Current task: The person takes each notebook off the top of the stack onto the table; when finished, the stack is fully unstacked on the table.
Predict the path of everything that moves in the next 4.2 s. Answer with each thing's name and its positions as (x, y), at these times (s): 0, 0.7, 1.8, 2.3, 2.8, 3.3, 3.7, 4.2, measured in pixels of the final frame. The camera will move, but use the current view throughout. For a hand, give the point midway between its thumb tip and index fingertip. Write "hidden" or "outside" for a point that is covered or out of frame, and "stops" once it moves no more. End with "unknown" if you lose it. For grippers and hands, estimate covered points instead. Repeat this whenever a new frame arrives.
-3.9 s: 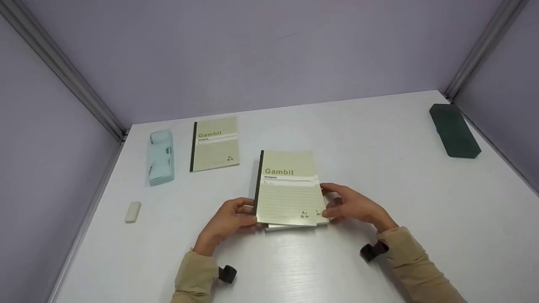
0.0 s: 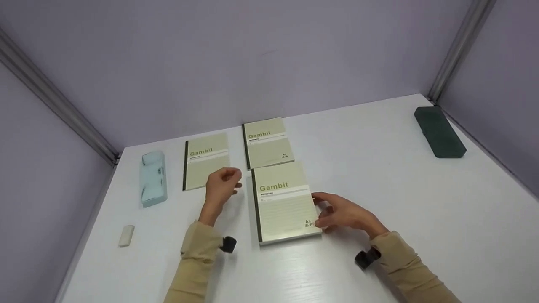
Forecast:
beige Gambit notebook with dark spine: (284, 201) (284, 201) (289, 198) (289, 197) (289, 191) (293, 190) (294, 194) (293, 196)

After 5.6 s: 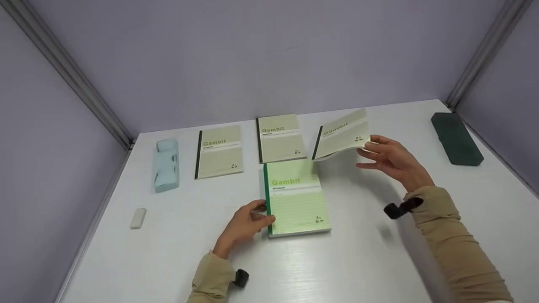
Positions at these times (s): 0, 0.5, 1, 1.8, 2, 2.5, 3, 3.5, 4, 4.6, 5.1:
beige Gambit notebook with dark spine: (343, 134) (339, 136) (333, 134) stops
green Gambit notebook: (296, 196) (296, 196) (296, 196) (296, 196) (296, 196) (296, 196) (297, 197) (299, 195) (300, 196) (300, 190) (318, 167)
right hand: (364, 142) (363, 147) (361, 146) (350, 157) (335, 187) (327, 218) (330, 217) (331, 219) (336, 221) (333, 208) (341, 184)

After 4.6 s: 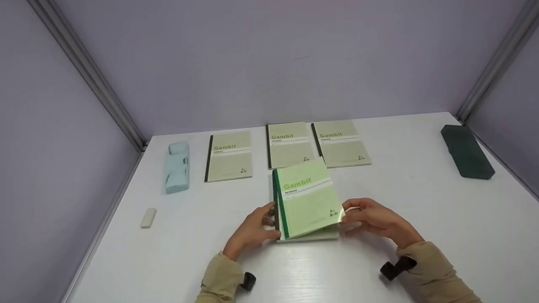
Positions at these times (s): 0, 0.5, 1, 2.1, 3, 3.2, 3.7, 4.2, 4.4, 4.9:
green Gambit notebook: (309, 196) (327, 174) (358, 155) (398, 142) (392, 141) stops
right hand: (341, 215) (349, 192) (377, 171) (428, 151) unknown

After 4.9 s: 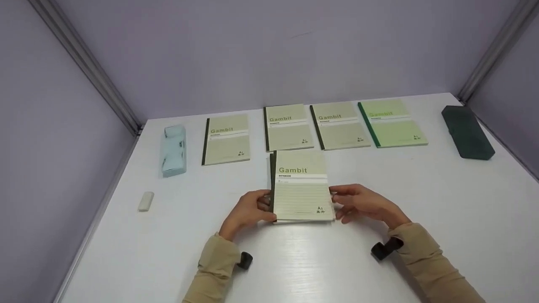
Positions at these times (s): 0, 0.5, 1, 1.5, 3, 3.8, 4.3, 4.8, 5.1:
beige Gambit notebook with dark spine: (302, 184) (301, 185) (303, 180) (303, 176) (226, 190) (227, 198) stops
left hand: (275, 203) (273, 206) (276, 203) (277, 194) (200, 212) (202, 227) (253, 206) (279, 206) (280, 202)

